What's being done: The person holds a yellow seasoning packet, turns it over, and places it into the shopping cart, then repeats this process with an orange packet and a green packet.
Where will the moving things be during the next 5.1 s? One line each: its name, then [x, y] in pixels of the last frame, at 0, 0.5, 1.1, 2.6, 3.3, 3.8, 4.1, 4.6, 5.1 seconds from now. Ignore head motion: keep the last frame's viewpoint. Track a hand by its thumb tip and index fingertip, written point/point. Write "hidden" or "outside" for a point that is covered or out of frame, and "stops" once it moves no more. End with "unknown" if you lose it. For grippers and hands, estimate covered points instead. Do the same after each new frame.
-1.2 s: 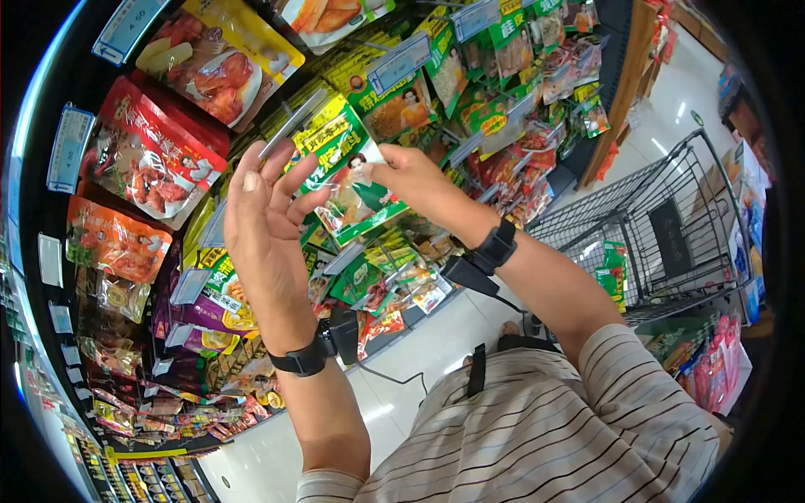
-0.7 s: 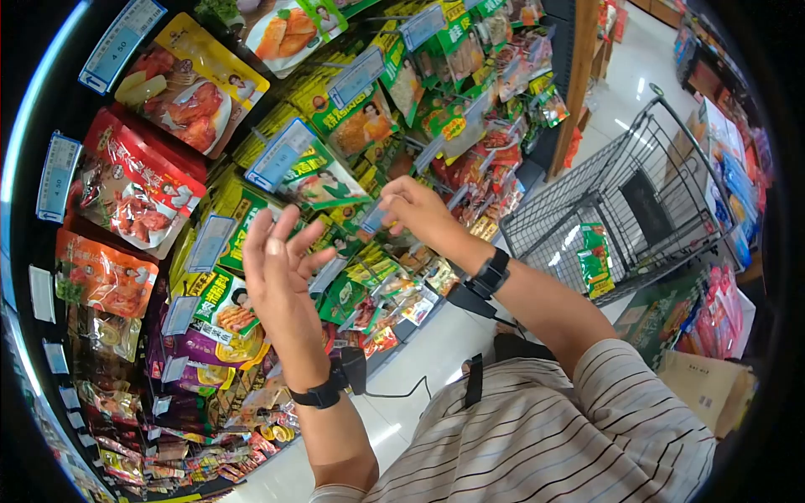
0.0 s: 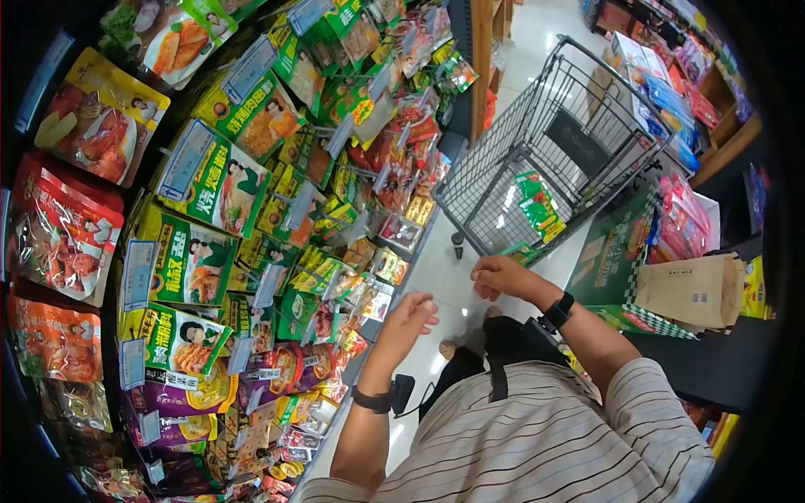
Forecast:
yellow-green seasoning packet with woman in orange: hidden hidden hidden [586, 198] [542, 130] [492, 140] [452, 155] [433, 178] [445, 222]
metal shopping cart: [547, 163] [547, 163] [547, 163] [566, 176] [567, 174] [550, 171] stops
left hand: [428, 304]/[431, 299] [488, 252]/[480, 249] [532, 187]/[523, 190] [583, 204]/[581, 196] [534, 131]/[539, 141] [491, 153]/[486, 151] [466, 177]/[461, 170] [446, 198]/[439, 191] [446, 234]/[451, 238]
right hand: [477, 275]/[475, 280] [523, 226]/[520, 234] [562, 193]/[562, 196] [574, 196]/[573, 186] [577, 185]/[573, 187] [530, 146]/[519, 150] [491, 159]/[480, 164] [463, 181]/[452, 183] [459, 211]/[452, 222]

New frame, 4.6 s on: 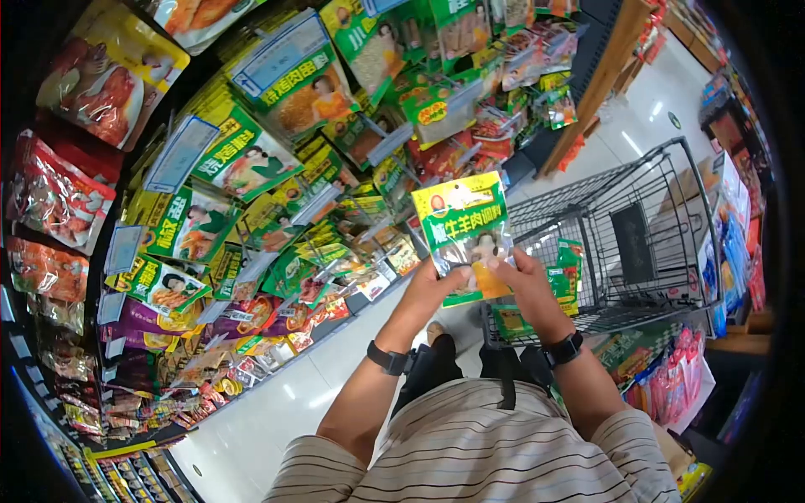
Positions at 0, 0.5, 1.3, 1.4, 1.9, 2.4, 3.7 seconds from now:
yellow-green seasoning packet with woman in orange: [468, 239] [457, 284] [465, 292] [464, 292] [473, 314] [482, 331] [472, 331]
metal shopping cart: [597, 245] [597, 245] [597, 245] [597, 245] [578, 263] [575, 260] [573, 255]
left hand: [467, 270]/[467, 253] [450, 301]/[456, 299] [454, 303]/[460, 302] [452, 302]/[458, 303] [472, 330]/[472, 327] [478, 343]/[475, 334] [470, 348]/[468, 340]
right hand: [495, 262]/[484, 254] [476, 284]/[465, 285] [491, 295]/[480, 297] [503, 296]/[494, 303] [507, 335]/[508, 331] [511, 327]/[514, 322] [507, 320]/[511, 317]

